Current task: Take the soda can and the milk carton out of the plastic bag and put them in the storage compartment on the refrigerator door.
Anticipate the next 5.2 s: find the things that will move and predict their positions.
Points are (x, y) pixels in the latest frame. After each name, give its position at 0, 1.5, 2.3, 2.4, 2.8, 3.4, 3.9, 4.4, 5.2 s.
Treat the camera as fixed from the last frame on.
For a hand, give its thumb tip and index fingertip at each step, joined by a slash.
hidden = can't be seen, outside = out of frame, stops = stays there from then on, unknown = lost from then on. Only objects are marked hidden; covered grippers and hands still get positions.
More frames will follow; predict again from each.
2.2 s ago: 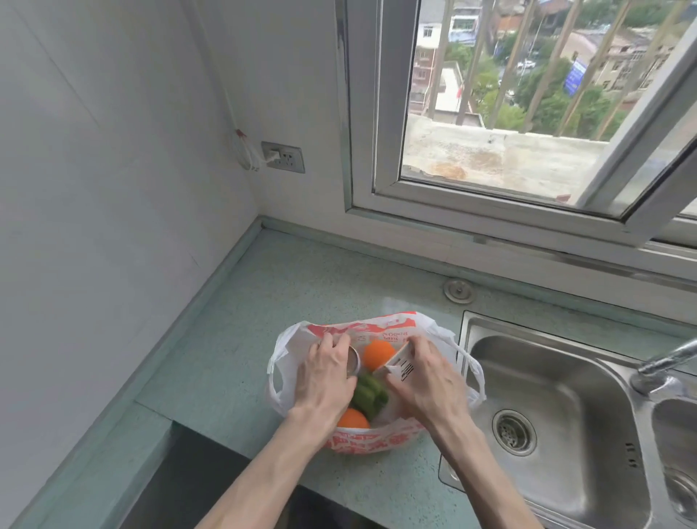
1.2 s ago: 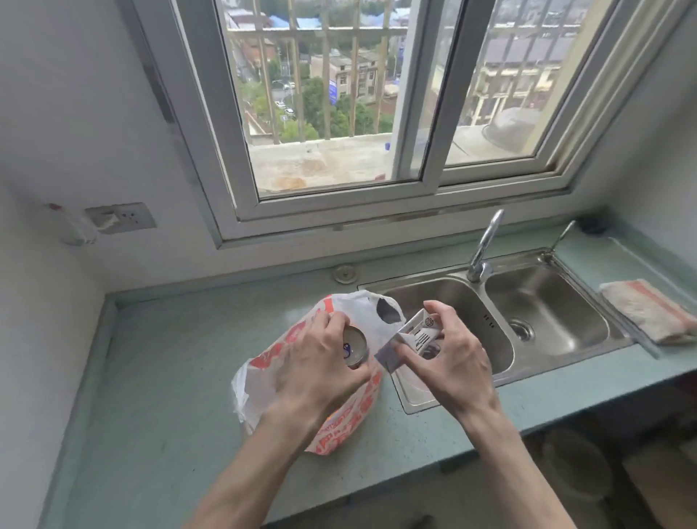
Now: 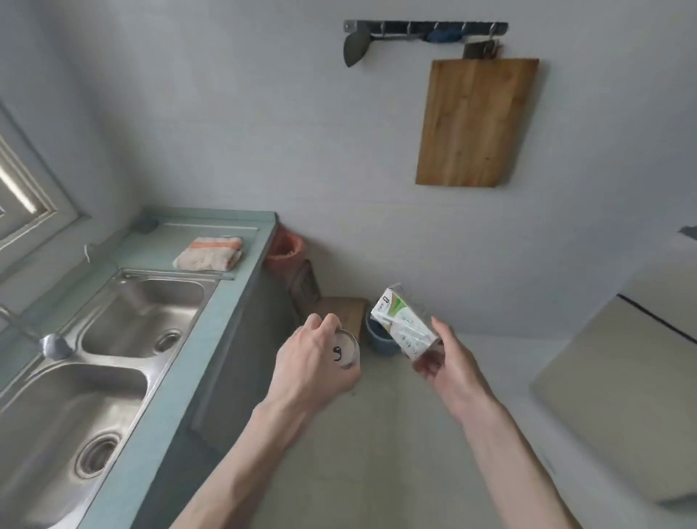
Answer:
lavender soda can: (344, 350) (629, 259) outside outside outside outside outside outside outside
small white milk carton: (404, 324) outside outside outside outside outside outside outside outside
left hand: (356, 361)/(339, 338) (632, 259)/(636, 241) outside outside outside outside outside outside outside
right hand: (428, 320)/(413, 327) outside outside outside outside outside outside outside outside

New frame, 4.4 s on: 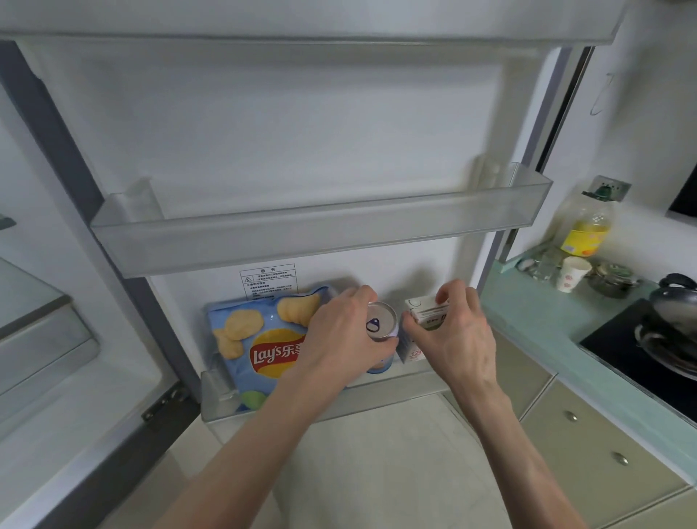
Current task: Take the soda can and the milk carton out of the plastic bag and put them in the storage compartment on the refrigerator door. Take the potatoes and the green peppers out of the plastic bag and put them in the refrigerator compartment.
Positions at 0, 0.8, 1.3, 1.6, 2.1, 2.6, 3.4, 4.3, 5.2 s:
left hand: (396, 335)/(376, 311) (398, 334)/(380, 308) (403, 337)/(383, 309) (400, 323)/(375, 285) (390, 384)/(381, 344) (590, 506)/(566, 433) unknown
right hand: (408, 314)/(440, 304) (402, 323)/(437, 322) (410, 314)/(438, 323) (412, 314)/(433, 304) (432, 391)/(459, 348) outside unknown

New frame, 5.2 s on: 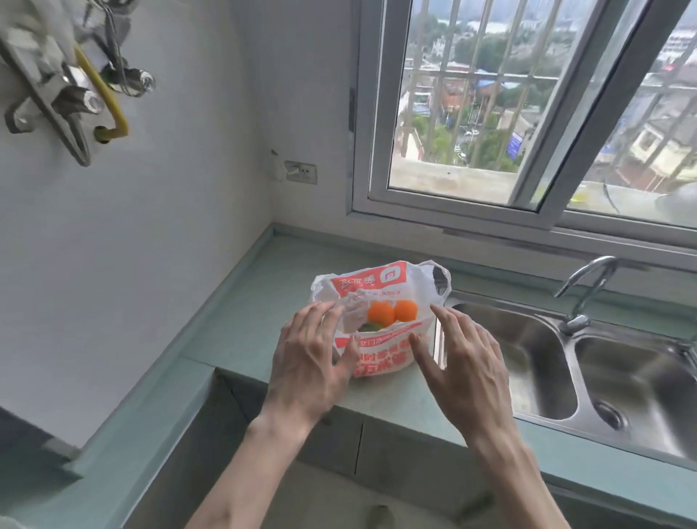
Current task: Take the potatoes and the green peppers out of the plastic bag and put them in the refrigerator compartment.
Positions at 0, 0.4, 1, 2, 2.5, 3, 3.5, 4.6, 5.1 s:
yellow-brown potato: hidden hidden hidden (351, 334) (353, 334) (359, 301) (375, 276) (609, 404) outside
green bell pepper: (369, 327) (369, 327) (369, 327) (369, 327) (368, 337) (382, 289) (409, 270) outside hidden
left hand: (354, 333)/(338, 308) (377, 284)/(367, 272) (373, 293)/(374, 290) (347, 331)/(342, 325) (352, 340)/(347, 322) (368, 308)/(354, 289) (385, 288)/(376, 256) (619, 446)/(642, 379) outside
right hand: (416, 337)/(434, 307) (406, 284)/(417, 267) (385, 290)/(389, 282) (369, 328)/(380, 319) (363, 344)/(377, 341) (373, 290)/(392, 292) (398, 271)/(418, 272) outside unknown

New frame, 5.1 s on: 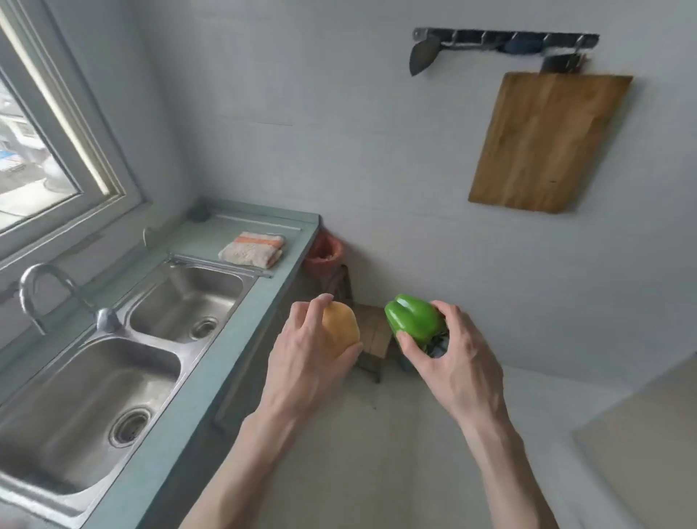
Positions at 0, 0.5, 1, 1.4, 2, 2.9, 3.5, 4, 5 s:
yellow-brown potato: (338, 329) (510, 306) (639, 287) outside outside outside outside outside outside
green bell pepper: (414, 320) (603, 321) outside outside outside outside outside outside outside
left hand: (359, 344)/(332, 293) (530, 324)/(512, 275) (663, 307)/(649, 260) outside outside outside outside outside outside
right hand: (401, 335)/(427, 311) (587, 329)/(623, 313) outside outside outside outside outside outside outside

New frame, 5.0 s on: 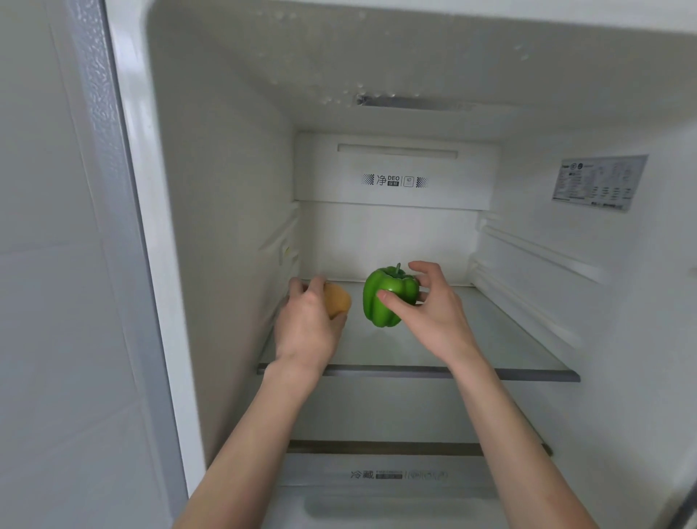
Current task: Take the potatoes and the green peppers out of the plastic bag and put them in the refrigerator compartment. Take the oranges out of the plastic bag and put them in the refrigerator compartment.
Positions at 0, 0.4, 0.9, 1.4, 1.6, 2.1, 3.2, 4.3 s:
left hand: (342, 313)/(322, 286) (341, 306)/(316, 284) (342, 307)/(314, 285) (337, 317)/(311, 295) (339, 325)/(311, 301) (332, 428)/(296, 385) unknown
right hand: (380, 295)/(406, 265) (366, 299)/(389, 266) (366, 302)/(390, 262) (385, 298)/(414, 260) (399, 313)/(428, 272) (371, 403)/(384, 352) unknown

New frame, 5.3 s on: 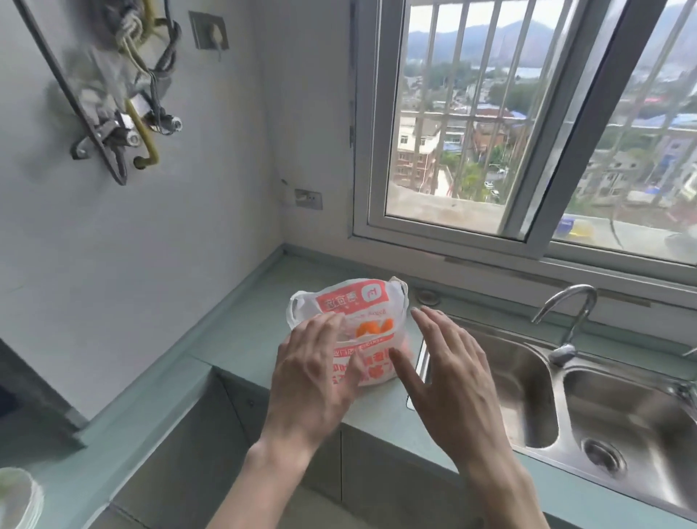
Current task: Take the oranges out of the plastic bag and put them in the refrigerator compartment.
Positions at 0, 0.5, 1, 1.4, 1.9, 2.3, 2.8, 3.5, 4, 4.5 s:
round orange: (368, 328) (368, 328) (368, 328) (368, 328) (368, 328) (371, 330) (363, 329) (343, 308) (333, 282) (374, 272)
round orange: hidden hidden (366, 347) (366, 347) (366, 347) (364, 347) (360, 358) (361, 319) (367, 289) (423, 284)
left hand: (360, 347)/(341, 317) (369, 279)/(354, 266) (358, 285)/(349, 274) (351, 296)/(348, 283) (361, 313)/(365, 306) (363, 326)/(373, 318) (356, 331)/(370, 317) (345, 314)/(346, 290) (339, 289)/(337, 265) (380, 285)/(380, 253)
right hand: (395, 349)/(416, 311) (394, 276)/(403, 254) (375, 282)/(383, 264) (360, 291)/(368, 279) (361, 322)/(371, 320) (363, 342)/(375, 337) (358, 357)/(369, 346) (349, 317)/(369, 309) (353, 290)/(374, 273) (403, 284)/(437, 269)

